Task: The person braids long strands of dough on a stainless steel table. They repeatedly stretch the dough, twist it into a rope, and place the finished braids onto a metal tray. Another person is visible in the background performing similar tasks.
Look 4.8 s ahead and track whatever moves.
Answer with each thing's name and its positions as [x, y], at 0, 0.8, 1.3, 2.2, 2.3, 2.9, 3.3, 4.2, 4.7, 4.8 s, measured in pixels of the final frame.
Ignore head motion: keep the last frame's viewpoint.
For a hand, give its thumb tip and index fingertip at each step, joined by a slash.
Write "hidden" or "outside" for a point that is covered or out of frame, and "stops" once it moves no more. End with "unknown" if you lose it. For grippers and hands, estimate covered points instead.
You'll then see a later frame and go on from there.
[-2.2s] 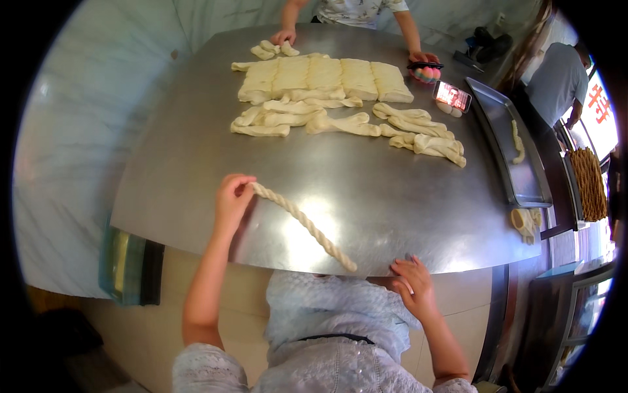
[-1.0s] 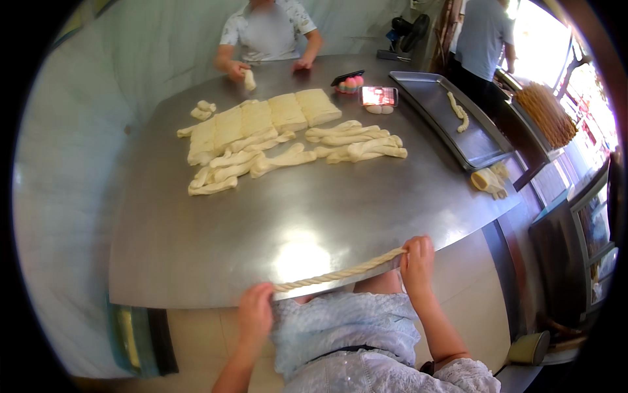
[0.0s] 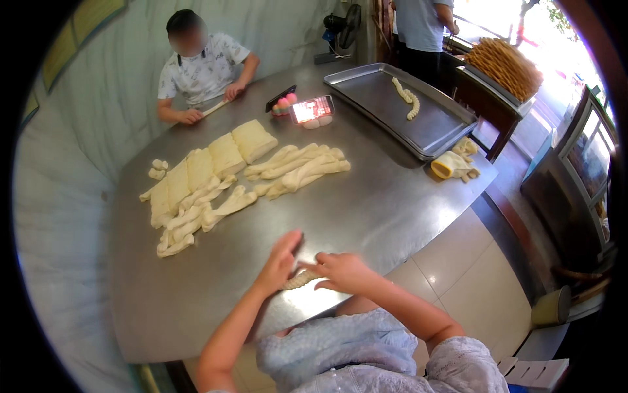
short braided dough rope: [302, 279] [436, 111] stops
long dough strand: [303, 173] [309, 158] [300, 265] [300, 265] [293, 271] [280, 252] [288, 275] [271, 264] [265, 255] [270, 266]
left hand: [300, 256]/[299, 238] [303, 159]/[296, 152] [278, 282]/[276, 264] [268, 284]/[269, 274] [258, 286]/[259, 277] [282, 233]/[264, 217] [290, 287]/[260, 265] [212, 278]/[201, 263] [177, 268]/[164, 261] [186, 284]/[176, 272]
right hand: [319, 277]/[310, 263] [383, 218]/[384, 202] [331, 269]/[318, 249] [339, 259]/[334, 249] [334, 263]/[329, 252] [278, 246]/[275, 222] [297, 273]/[299, 246] [324, 229]/[328, 202] [333, 192]/[347, 166] [343, 210]/[359, 183]

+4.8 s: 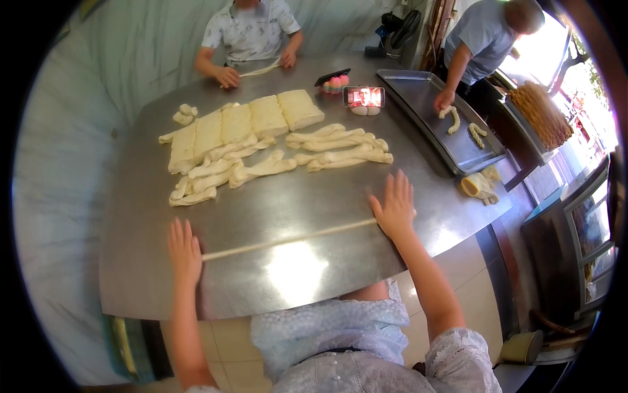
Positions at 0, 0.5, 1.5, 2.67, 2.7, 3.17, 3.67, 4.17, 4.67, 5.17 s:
long dough strand: [291, 240] [286, 236] [285, 257] [286, 276] [283, 278] [279, 265] [255, 262] [302, 225] [301, 247] [294, 243]
left hand: [192, 241]/[182, 226] [175, 231]/[162, 219] [167, 254]/[155, 244] [189, 305]/[181, 295] [188, 306]/[182, 297] [138, 273]/[141, 274] [119, 234]/[120, 229] [247, 246]/[233, 242] [211, 266]/[212, 258] [225, 253]/[214, 232]
right hand: [373, 200]/[394, 178] [372, 189]/[391, 167] [385, 211]/[404, 189] [401, 255]/[405, 238] [403, 256]/[407, 242] [444, 228]/[445, 227] [403, 243]/[400, 233] [372, 205]/[374, 193] [382, 231]/[386, 230] [357, 226]/[353, 209]

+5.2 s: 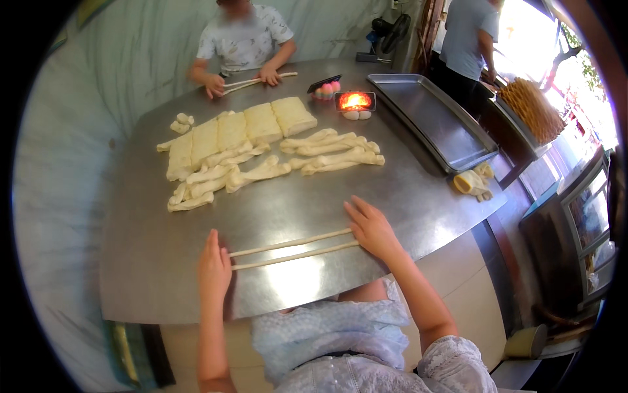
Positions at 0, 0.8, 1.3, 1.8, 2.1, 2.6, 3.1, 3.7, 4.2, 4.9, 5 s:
long dough strand: [292, 244] [295, 261] [293, 265] [295, 255] [298, 246] [300, 257] [299, 262] [298, 228] [300, 224] [303, 259] [301, 254]
left hand: [225, 255]/[215, 235] [244, 298]/[236, 284] [248, 292]/[239, 275] [251, 278]/[242, 261] [262, 290]/[257, 269] [273, 295]/[267, 278] [275, 288]/[268, 268] [280, 249]/[275, 230] [286, 239]/[283, 220] [301, 287]/[298, 263] [296, 269]/[292, 251]
right hand: [353, 226]/[349, 210] [363, 274]/[358, 260] [358, 260]/[353, 246] [356, 255]/[352, 242] [355, 260]/[351, 249] [359, 263]/[354, 251] [359, 262]/[356, 252] [357, 237]/[356, 224] [351, 233]/[353, 223] [363, 259]/[360, 248] [361, 250]/[359, 240]

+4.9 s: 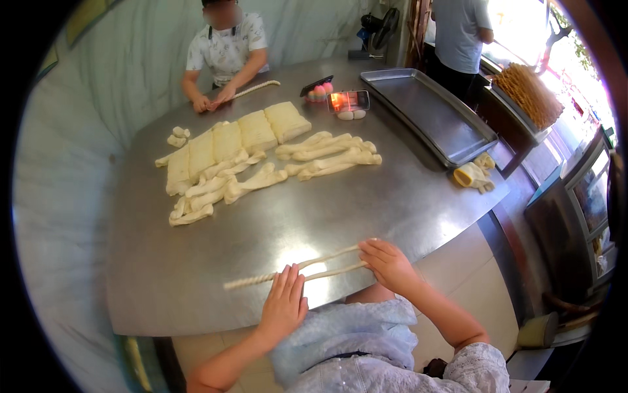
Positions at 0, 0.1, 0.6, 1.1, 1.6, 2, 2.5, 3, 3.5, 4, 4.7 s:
long dough strand: [304, 263] [303, 258] [304, 257] [309, 245] [309, 228] [280, 267] [281, 264] [284, 261] [282, 256] [284, 249] [291, 268]
left hand: [305, 291]/[300, 268] [299, 274]/[293, 255] [297, 265]/[290, 244] [301, 248]/[294, 232] [303, 238]/[296, 218] [315, 271]/[309, 251] [316, 263]/[310, 244] [322, 258]/[315, 238] [331, 249]/[321, 226] [334, 237]/[322, 215] [350, 284]/[344, 253]
right hand: [365, 260]/[361, 249] [363, 250]/[360, 241] [364, 244]/[361, 236] [358, 242]/[358, 233] [357, 227]/[352, 217] [358, 251]/[352, 238] [358, 244]/[353, 238] [355, 245]/[350, 235] [353, 236]/[349, 226] [353, 228]/[349, 220] [360, 259]/[355, 248]

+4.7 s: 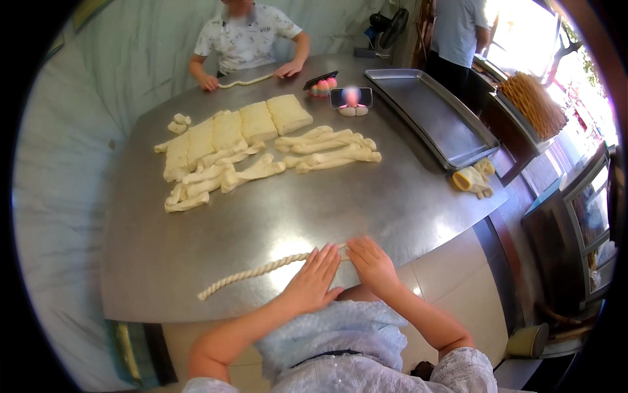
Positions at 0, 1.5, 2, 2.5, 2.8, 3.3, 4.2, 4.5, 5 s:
long dough strand: [283, 261] [273, 258] [269, 259] [263, 263] [268, 259] [276, 231] [297, 212] [287, 214] [287, 218]
left hand: [342, 281]/[337, 249] [352, 245]/[339, 215] [346, 255]/[338, 228] [199, 307]/[189, 299] [225, 299]/[214, 290] [171, 247]/[168, 246] [227, 275]/[224, 262] [202, 239]/[199, 234] [238, 300]/[230, 283]
right hand: [353, 256]/[348, 244] [350, 227]/[350, 221] [350, 219]/[349, 215] [353, 226]/[352, 214] [329, 236]/[326, 222] [408, 208]/[405, 202] [384, 215]/[382, 201] [368, 249]/[373, 228] [380, 226]/[379, 212]

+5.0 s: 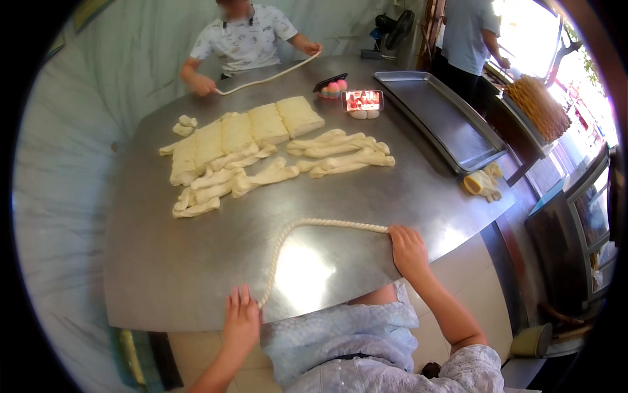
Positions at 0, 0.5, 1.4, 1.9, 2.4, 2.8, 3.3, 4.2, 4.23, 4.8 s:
long dough strand: [304, 222] [293, 233] [295, 195] [306, 221] [309, 207] [297, 264] [293, 257] [307, 258] [306, 259] [302, 194]
left hand: [252, 305]/[245, 288] [202, 251]/[199, 249] [210, 217]/[205, 209] [214, 263]/[212, 261] [246, 274]/[232, 262] [201, 295]/[199, 285] [269, 272]/[263, 268] [234, 249]/[239, 243] [222, 243]/[227, 236] [205, 230]/[204, 226]
right hand: [396, 231]/[395, 217] [389, 242]/[396, 221] [395, 230]/[394, 213] [398, 261]/[399, 244] [402, 212]/[405, 203] [397, 225]/[393, 213] [327, 250]/[320, 240] [374, 229]/[366, 216] [388, 216]/[380, 202] [402, 203]/[419, 189]

